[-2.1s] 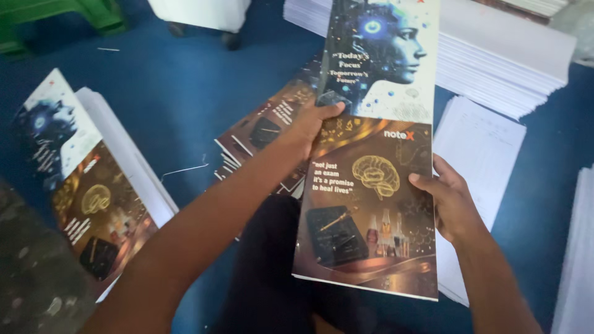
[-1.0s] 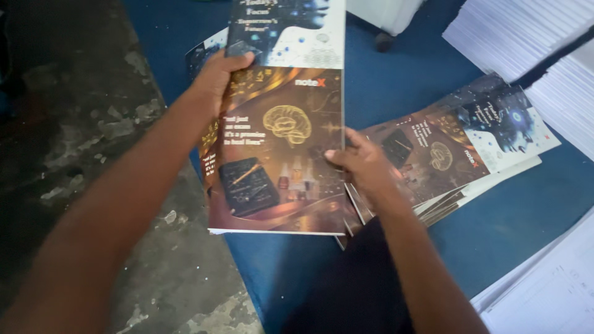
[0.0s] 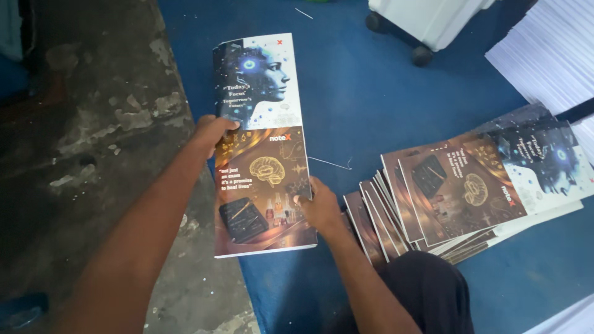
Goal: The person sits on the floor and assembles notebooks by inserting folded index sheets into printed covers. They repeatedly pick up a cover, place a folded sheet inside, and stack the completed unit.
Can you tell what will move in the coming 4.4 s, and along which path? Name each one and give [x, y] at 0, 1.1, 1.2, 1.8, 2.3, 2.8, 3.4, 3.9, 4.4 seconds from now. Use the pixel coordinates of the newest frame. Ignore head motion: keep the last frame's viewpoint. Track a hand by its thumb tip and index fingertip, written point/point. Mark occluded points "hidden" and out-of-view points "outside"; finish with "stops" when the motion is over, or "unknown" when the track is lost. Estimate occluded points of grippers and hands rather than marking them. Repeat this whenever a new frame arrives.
assembled noteX notebook: [262, 137] [262, 136] [261, 136] [266, 139] [388, 244] stops
folded white index sheet: [575, 321] [575, 321] [575, 321] [575, 321] [575, 321] [575, 321] [575, 321] [575, 321] outside
left hand: [236, 124]/[233, 126] [237, 127]/[226, 122] [237, 127]/[230, 123] [244, 126]/[225, 98] [334, 116]/[345, 82] [503, 192]/[522, 166] [580, 304]/outside outside outside
right hand: [296, 198]/[300, 180] [295, 192]/[307, 181] [297, 194]/[309, 184] [298, 196]/[319, 169] [404, 174]/[413, 158] [532, 249]/[536, 233] outside outside outside

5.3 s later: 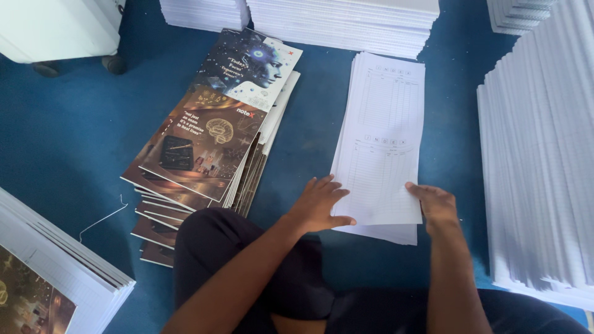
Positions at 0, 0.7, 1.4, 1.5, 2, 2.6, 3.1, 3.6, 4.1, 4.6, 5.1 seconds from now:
folded white index sheet: [384, 141] [382, 142] [382, 145] [380, 144] [354, 142] [348, 140] [352, 143] stops
left hand: [353, 225]/[345, 191] [383, 223]/[373, 186] [351, 170]/[351, 170] [343, 170]/[343, 168] [290, 175]/[287, 171] [277, 184]/[262, 174] [282, 184]/[264, 176] [280, 183]/[268, 176] [278, 184]/[266, 177] [278, 187]/[267, 179] [280, 191]/[271, 180]
right hand: [408, 187]/[416, 190] [392, 176]/[391, 186] [370, 201]/[385, 184] [370, 203]/[385, 184] [373, 207]/[391, 184] [384, 204]/[417, 198] [387, 207]/[413, 201] [384, 201]/[416, 203] [384, 201]/[416, 196] [382, 201]/[414, 196] [385, 201]/[424, 195]

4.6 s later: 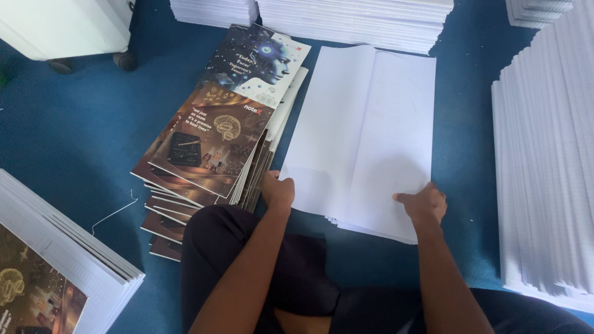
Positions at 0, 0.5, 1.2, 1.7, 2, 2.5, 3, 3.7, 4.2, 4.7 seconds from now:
folded white index sheet: [363, 139] [363, 139] [372, 140] [378, 134] stops
left hand: [287, 182]/[276, 174] [289, 185]/[280, 175] [291, 184]/[286, 175] [300, 176]/[285, 161] [326, 164]/[321, 150] [403, 156]/[398, 138] [455, 152]/[448, 132] outside outside outside
right hand: [393, 198]/[426, 194] [395, 198]/[436, 192] [429, 198]/[440, 200] [454, 180]/[470, 176] [519, 137]/[539, 132] outside outside outside outside outside

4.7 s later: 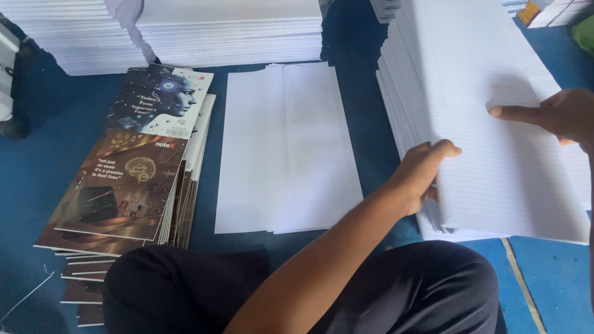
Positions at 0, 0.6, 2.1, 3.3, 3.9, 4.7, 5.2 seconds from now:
folded white index sheet: [285, 145] [285, 145] [271, 151] [273, 153] [311, 156] [302, 150] [303, 150]
folded bundle of ruled pages: [492, 107] [461, 119] [304, 144] [299, 152] [326, 141] hidden hidden
left hand: [459, 149]/[458, 158] [419, 158]/[418, 155] [234, 195]/[220, 178] [241, 169]/[258, 169] [276, 174]/[271, 163] [253, 149]/[268, 149] [254, 149]/[268, 150]
right hand: [493, 123]/[532, 136] [481, 108]/[494, 106] [345, 152]/[351, 139] [325, 154]/[332, 144] [332, 160]/[334, 152] [319, 156]/[320, 147] [320, 154]/[320, 145]

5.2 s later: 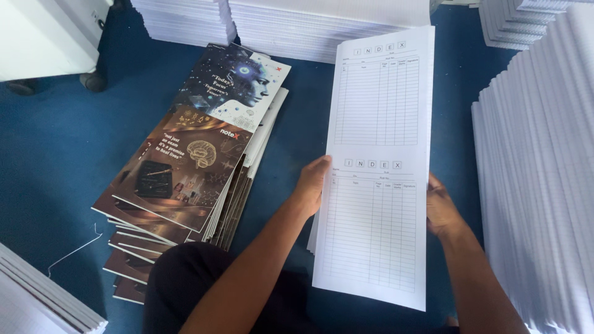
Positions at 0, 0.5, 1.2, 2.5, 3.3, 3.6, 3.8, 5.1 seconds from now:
folded white index sheet: [378, 167] [378, 167] [380, 166] [377, 163] [374, 174] [375, 180] [372, 186] [376, 195]
left hand: [330, 156]/[341, 159] [330, 155]/[340, 159] [331, 156]/[343, 161] [348, 165]/[351, 164] [351, 171]/[350, 170] [334, 163]/[340, 169] [328, 171]/[337, 174] [307, 181]/[307, 182]
right hand: [405, 180]/[404, 168] [404, 178]/[404, 168] [405, 181]/[407, 168] [410, 163]/[402, 162] [391, 179]/[399, 177] [391, 183]/[398, 178] [391, 184]/[396, 182] [390, 197]/[397, 194]

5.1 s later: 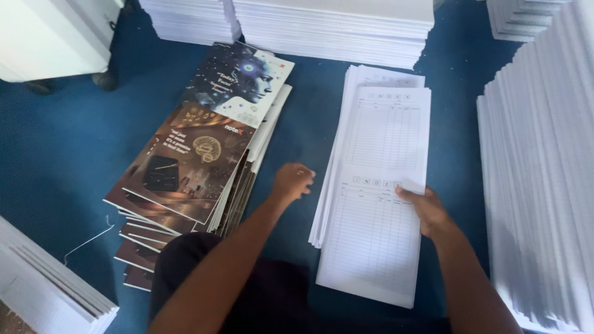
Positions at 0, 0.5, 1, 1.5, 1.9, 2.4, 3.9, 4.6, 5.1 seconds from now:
folded white index sheet: [381, 187] [377, 189] [378, 189] [394, 181] [417, 176] [440, 166] [402, 194] [442, 137] [441, 174]
printed noteX cover: [215, 126] [212, 128] [218, 125] [275, 104] [322, 147] [335, 177] [351, 180] [377, 159] [385, 160]
left hand: [313, 175]/[312, 175] [246, 173]/[225, 145] [235, 154]/[232, 157] [258, 125]/[254, 130] [317, 166]/[306, 163] [336, 174]/[314, 185] [351, 191]/[340, 194] [325, 161]/[332, 160] [328, 161]/[336, 152]
right hand: [395, 189]/[401, 186] [392, 189]/[400, 186] [393, 188]/[399, 184] [412, 182]/[418, 178] [435, 178]/[443, 169] [461, 167]/[472, 160] [397, 183]/[398, 176] [416, 174]/[415, 167] [419, 172]/[415, 165]

